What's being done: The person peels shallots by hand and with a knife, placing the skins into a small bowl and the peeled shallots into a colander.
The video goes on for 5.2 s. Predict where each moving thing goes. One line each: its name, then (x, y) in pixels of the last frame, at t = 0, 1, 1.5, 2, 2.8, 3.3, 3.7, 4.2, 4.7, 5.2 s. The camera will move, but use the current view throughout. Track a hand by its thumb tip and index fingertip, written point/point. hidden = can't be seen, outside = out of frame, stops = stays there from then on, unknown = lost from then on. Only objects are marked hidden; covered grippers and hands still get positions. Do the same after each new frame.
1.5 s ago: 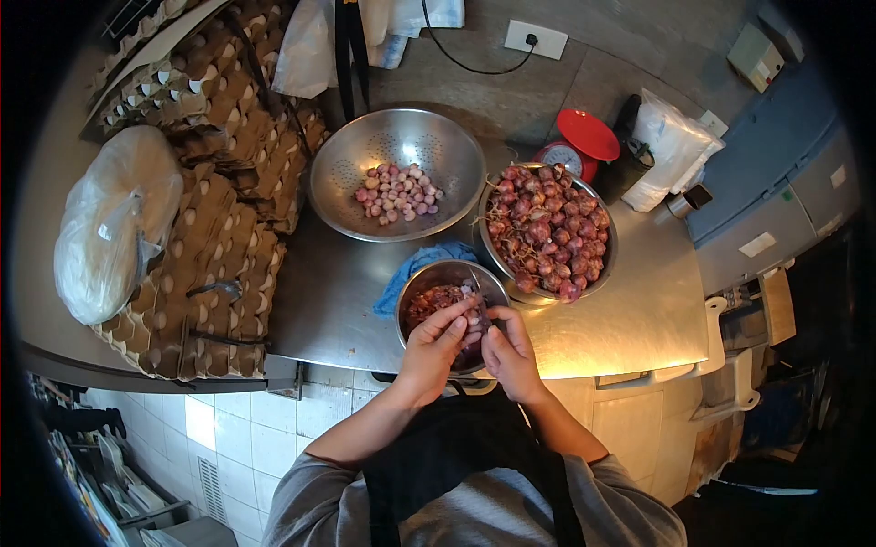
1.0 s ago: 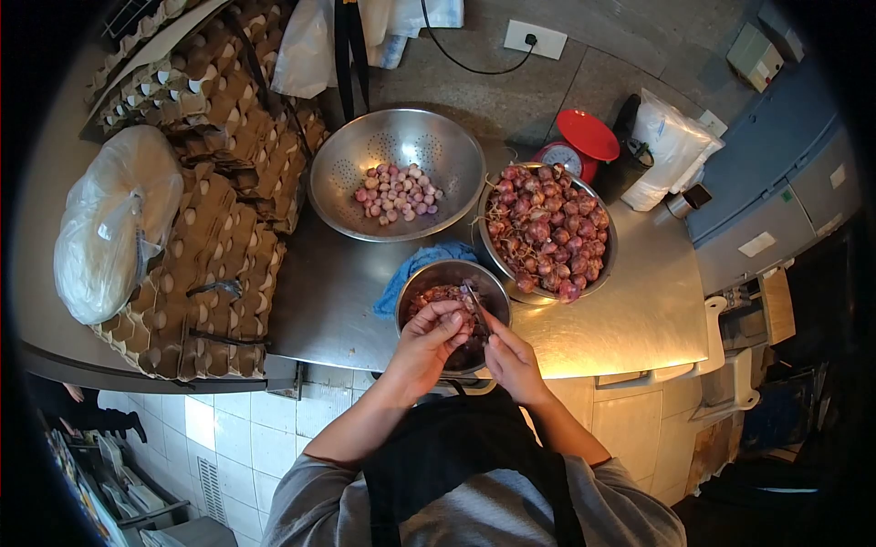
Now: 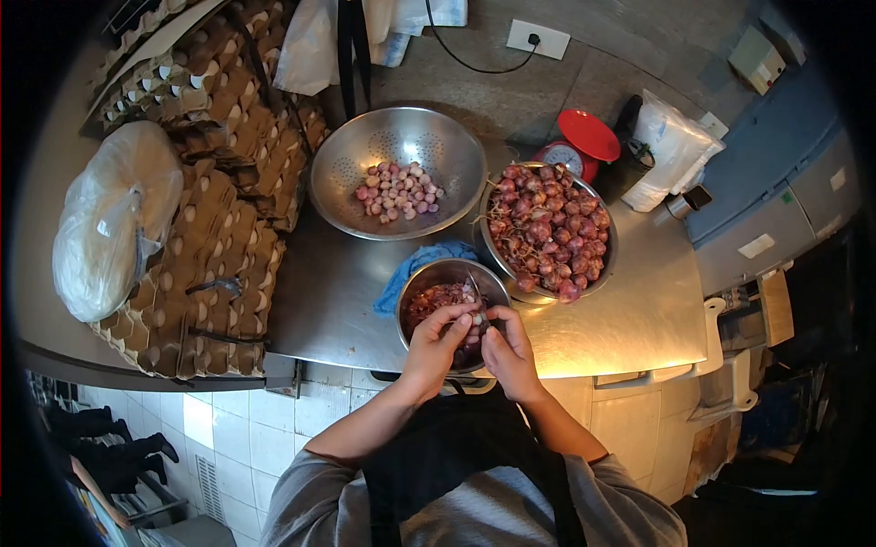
left hand: (468, 321)/(478, 310) (462, 313)/(465, 304) (458, 313)/(459, 307) (455, 311)/(466, 301) (455, 320)/(462, 304) (458, 324)/(464, 308) (469, 333)/(460, 300) (475, 335)/(454, 298) (470, 329)/(454, 303) (470, 327)/(458, 305)
right hand: (490, 331)/(486, 315) (498, 335)/(487, 306) (487, 342)/(479, 312) (494, 338)/(484, 315) (495, 336)/(488, 307) (490, 347)/(480, 319) (491, 351)/(481, 325) (489, 352)/(484, 328) (499, 343)/(487, 319) (495, 343)/(484, 320)

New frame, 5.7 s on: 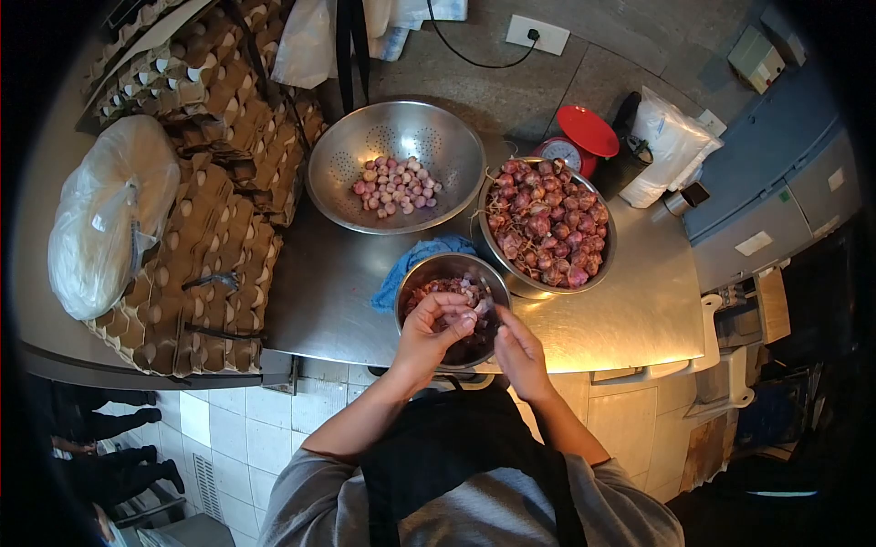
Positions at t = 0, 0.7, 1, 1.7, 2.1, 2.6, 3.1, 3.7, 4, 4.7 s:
small paring knife: (493, 305) (471, 314) (482, 300) (465, 313) (484, 302) (489, 300) (485, 298) (468, 305) (486, 290) (463, 308)
left hand: (470, 321)/(464, 299) (467, 322)/(460, 308) (462, 311)/(463, 297) (460, 319)/(454, 304) (464, 320)/(461, 304) (467, 320)/(463, 305) (466, 321)/(467, 303) (460, 315)/(458, 301) (465, 314)/(461, 292) (465, 320)/(449, 285)
right hand: (501, 331)/(490, 309) (485, 343)/(480, 315) (495, 332)/(484, 309) (480, 344)/(474, 311) (494, 332)/(485, 308) (497, 330)/(488, 304) (495, 323)/(489, 297) (483, 334)/(477, 307) (495, 320)/(488, 296) (483, 338)/(478, 305)

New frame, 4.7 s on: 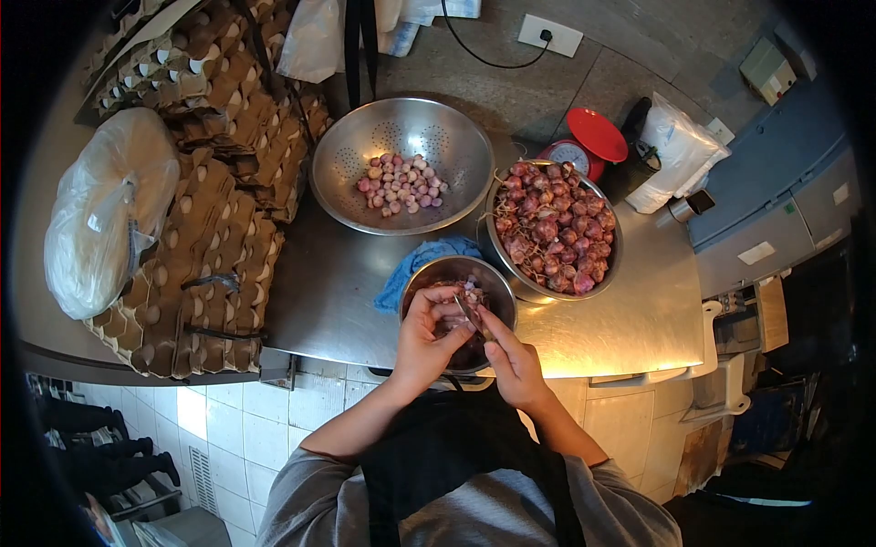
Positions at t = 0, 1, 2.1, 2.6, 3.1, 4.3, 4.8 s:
small paring knife: (469, 315) (480, 307) (497, 298) (485, 309) (484, 319) (503, 305) (460, 338)
small shallot: (464, 323) (475, 320) (478, 320) (474, 322) (422, 205) hidden hidden
small shallot: hidden hidden hidden hidden hidden (477, 304) (443, 327)
left hand: (472, 327)/(457, 291) (478, 330)/(469, 318) (476, 330)/(472, 301) (474, 333)/(459, 297) (431, 216)/(421, 199) (473, 304)/(478, 286) (448, 330)/(445, 301)
right hand: (489, 346)/(485, 312) (496, 343)/(490, 314) (505, 330)/(500, 303) (498, 345)/(487, 319) (491, 347)/(488, 317) (516, 345)/(507, 312) (481, 371)/(477, 333)

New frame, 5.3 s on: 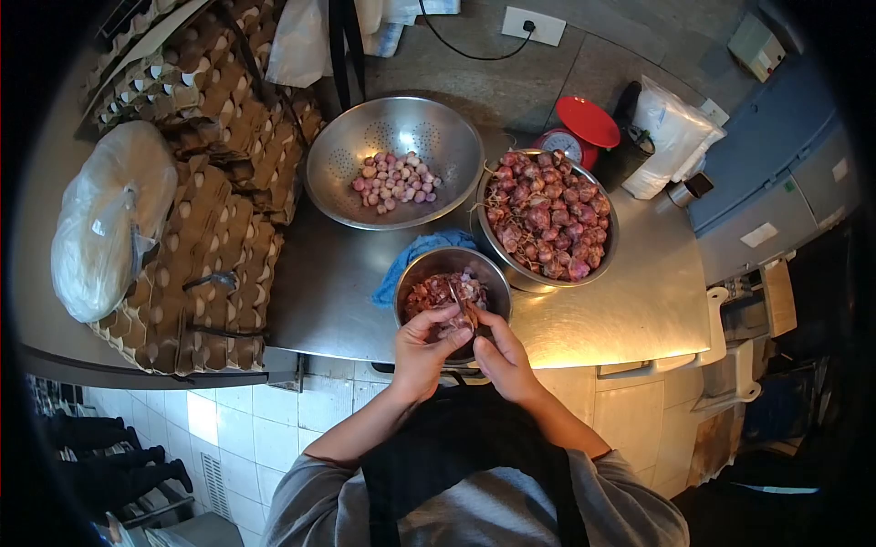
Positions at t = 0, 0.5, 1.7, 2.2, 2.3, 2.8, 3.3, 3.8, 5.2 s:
small paring knife: (464, 308) (483, 288) (475, 293) (477, 294) (483, 294) (476, 294) (483, 294) (464, 303) (482, 287)
small shallot: (460, 321) (465, 310) (459, 302) (460, 304) (462, 305) (452, 304) (445, 303) (453, 306) (430, 297)
left hand: (464, 335)/(456, 310) (460, 316)/(460, 293) (454, 309)/(446, 297) (455, 311)/(445, 299) (455, 310)/(448, 300) (442, 299)/(446, 284) (446, 304)/(443, 287) (459, 316)/(453, 297) (435, 301)/(432, 274)
right hand: (478, 341)/(471, 314) (498, 314)/(488, 315) (483, 328)/(480, 298) (491, 329)/(479, 303) (493, 323)/(483, 298) (490, 328)/(480, 301) (493, 330)/(485, 299) (476, 334)/(475, 302) (490, 308)/(490, 277)

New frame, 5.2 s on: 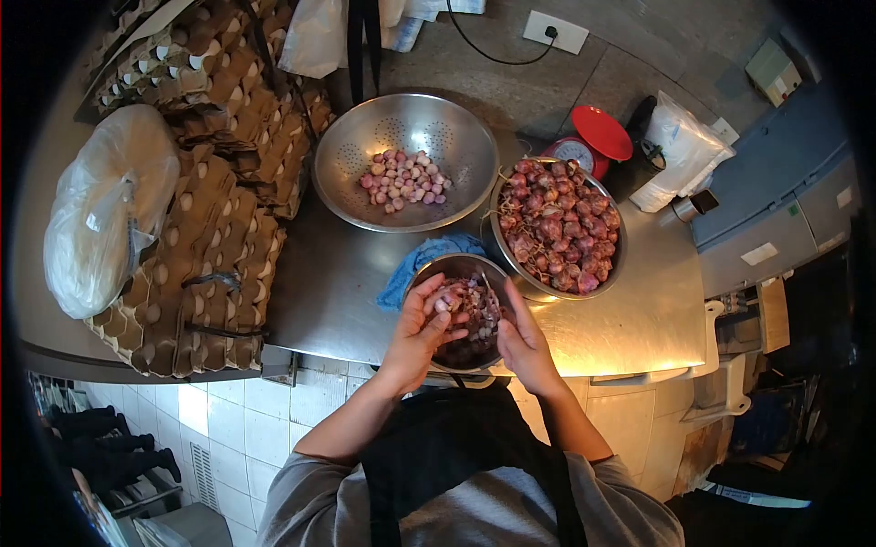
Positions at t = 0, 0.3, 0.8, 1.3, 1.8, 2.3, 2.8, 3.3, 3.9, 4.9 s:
small paring knife: (495, 298) (477, 311) (508, 305) (478, 316) (486, 311) (481, 312) (494, 315) (488, 314) (495, 306) (505, 302)
small shallot: (443, 306) (453, 308) (456, 312) (466, 318) (470, 316) (469, 313) (471, 320) (471, 320) (475, 324) (462, 313)
left hand: (449, 312)/(446, 283) (457, 318)/(460, 295) (461, 319)/(465, 300) (463, 323)/(463, 303) (466, 322)/(462, 288) (470, 325)/(466, 296) (476, 331)/(465, 299) (472, 331)/(462, 305) (472, 332)/(469, 311) (456, 312)/(469, 296)
right hand: (503, 320)/(504, 288) (490, 339)/(481, 310) (510, 321)/(503, 295) (494, 346)/(487, 312) (500, 340)/(491, 311) (497, 342)/(487, 317) (505, 339)/(497, 311) (501, 348)/(497, 313) (507, 340)/(495, 315) (511, 331)/(508, 296)

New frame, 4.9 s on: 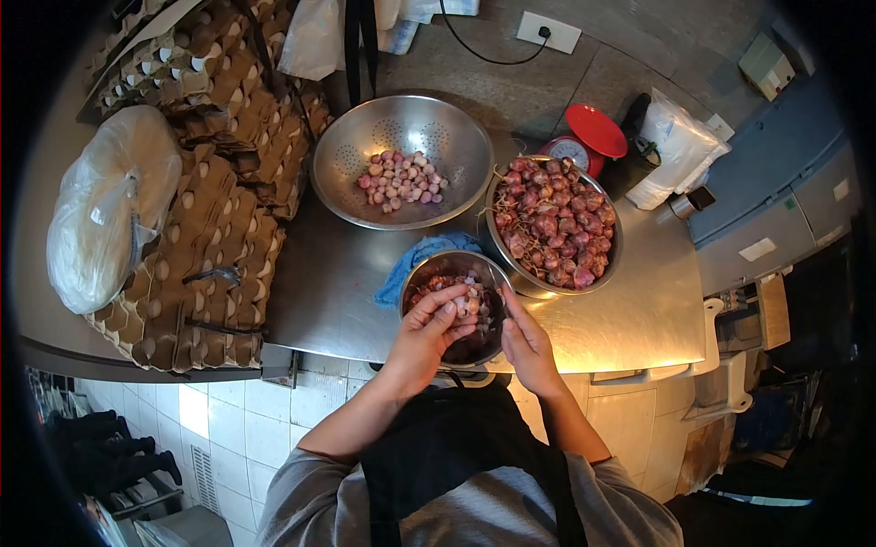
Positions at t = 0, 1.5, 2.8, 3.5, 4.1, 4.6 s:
small paring knife: (500, 295) (482, 304) (471, 318) (491, 299) (494, 297) (507, 309)
small shallot: (457, 306) (459, 312) (459, 315) (473, 317) (427, 258) hidden
left hand: (452, 305)/(464, 290) (462, 315)/(463, 301) (459, 315)/(464, 304) (463, 317)/(470, 306) (437, 269)/(434, 255) (524, 204)/(529, 194)
right hand: (506, 324)/(503, 289) (500, 333)/(483, 310) (485, 343)/(483, 308) (500, 326)/(496, 301) (504, 330)/(502, 298) (520, 333)/(502, 316)

